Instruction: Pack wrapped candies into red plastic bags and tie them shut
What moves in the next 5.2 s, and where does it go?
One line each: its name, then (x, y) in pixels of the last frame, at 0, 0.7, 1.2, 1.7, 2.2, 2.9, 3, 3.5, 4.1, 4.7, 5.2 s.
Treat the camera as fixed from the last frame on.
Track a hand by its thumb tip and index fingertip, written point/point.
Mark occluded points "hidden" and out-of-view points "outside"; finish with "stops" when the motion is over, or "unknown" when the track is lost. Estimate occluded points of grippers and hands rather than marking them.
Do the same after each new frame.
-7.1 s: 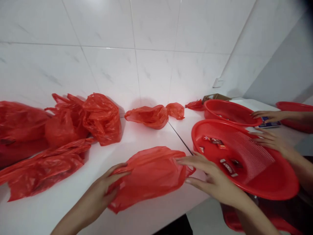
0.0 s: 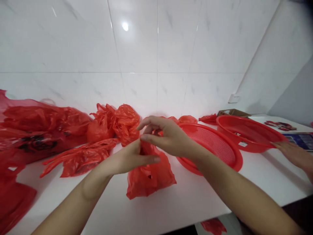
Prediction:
red plastic bag: (149, 173) (138, 173) (140, 177) (135, 174) (138, 172) (139, 173) (138, 174) (147, 178) (87, 177) (82, 175) (82, 175)
left hand: (156, 154)/(156, 142) (143, 157)/(148, 162) (139, 152)/(147, 151) (108, 163)/(109, 173) (129, 157)/(129, 161) (126, 164)/(126, 161) (121, 167)/(121, 165) (138, 168)/(143, 162) (92, 161)/(93, 159) (158, 150)/(158, 146) (164, 132)/(166, 134)
right hand: (145, 134)/(141, 131) (149, 139)/(144, 138) (144, 152)/(148, 159) (157, 153)/(160, 162) (148, 164)/(150, 166) (152, 165)/(160, 166) (155, 163)/(164, 166) (160, 161)/(167, 167) (158, 163)/(157, 165) (162, 127)/(164, 126) (163, 115)/(165, 120)

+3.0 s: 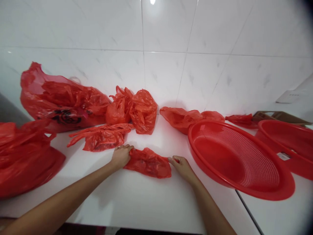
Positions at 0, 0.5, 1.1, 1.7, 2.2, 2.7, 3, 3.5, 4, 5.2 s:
red plastic bag: (148, 163) (157, 169) (103, 155) (99, 152) stops
red plastic bag: hidden hidden (183, 120) (183, 120) (175, 118) (181, 112) (173, 141) (179, 155) (182, 161) (176, 178)
red plastic colander basket: hidden hidden hidden (284, 165) (284, 165) (284, 165) (284, 165) (284, 165) (284, 165) (277, 163)
left hand: (133, 152)/(133, 150) (151, 158)/(156, 153) (107, 142)/(108, 140) (173, 144)/(174, 140) (182, 126)/(184, 129) (163, 116)/(169, 117) (159, 138)/(160, 137) (151, 148)/(148, 143) (159, 159)/(161, 160) (156, 155)/(152, 143)
right hand: (168, 158)/(178, 163) (175, 157)/(181, 165) (172, 158)/(170, 160) (180, 119)/(183, 118) (186, 106)/(186, 112) (198, 115)/(196, 125) (195, 142)/(187, 140) (212, 149)/(205, 145) (224, 158)/(215, 152) (238, 173)/(234, 163)

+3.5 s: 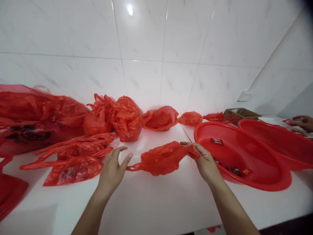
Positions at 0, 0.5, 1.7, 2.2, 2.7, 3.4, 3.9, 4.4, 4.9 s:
red plastic bag: (162, 159) (167, 164) (162, 182) (168, 194) (172, 197) (168, 189) stops
red plastic colander basket: (241, 155) (241, 155) (239, 153) (209, 150) stops
handful of wrapped candies: (217, 142) (217, 142) (217, 142) (203, 145) (191, 148) (164, 188) stops
handful of wrapped candies: (237, 172) (237, 172) (237, 172) (237, 172) (237, 172) (237, 172) (237, 172) (197, 161) (200, 164)
left hand: (134, 156)/(131, 151) (145, 165)/(147, 166) (141, 162)/(136, 150) (147, 168)/(144, 158) (147, 168)/(143, 157) (148, 170)/(139, 158) stops
right hand: (190, 148)/(184, 145) (201, 154)/(194, 151) (214, 166)/(212, 158) (194, 143)/(196, 135) (192, 153)/(189, 151) (171, 180)/(158, 171) (203, 169)/(196, 154) (203, 166)/(200, 164) (200, 165)/(195, 165)

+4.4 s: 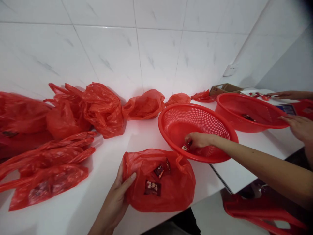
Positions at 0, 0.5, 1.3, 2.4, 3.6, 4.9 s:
red plastic bag: (159, 180) (160, 181) (160, 181) (140, 181) (96, 173) (106, 183)
handful of wrapped candies: (187, 145) (190, 148) (177, 143) hidden hidden hidden
left hand: (134, 169)/(125, 156) (136, 169)/(126, 155) (136, 168)/(126, 153) (73, 144)/(75, 148) (76, 120)/(96, 135) (95, 165)/(107, 167)
right hand: (193, 149)/(190, 147) (190, 149)/(185, 148) (172, 153)/(172, 145) (206, 119)/(203, 118) (139, 165)/(138, 162) (115, 141)/(106, 133)

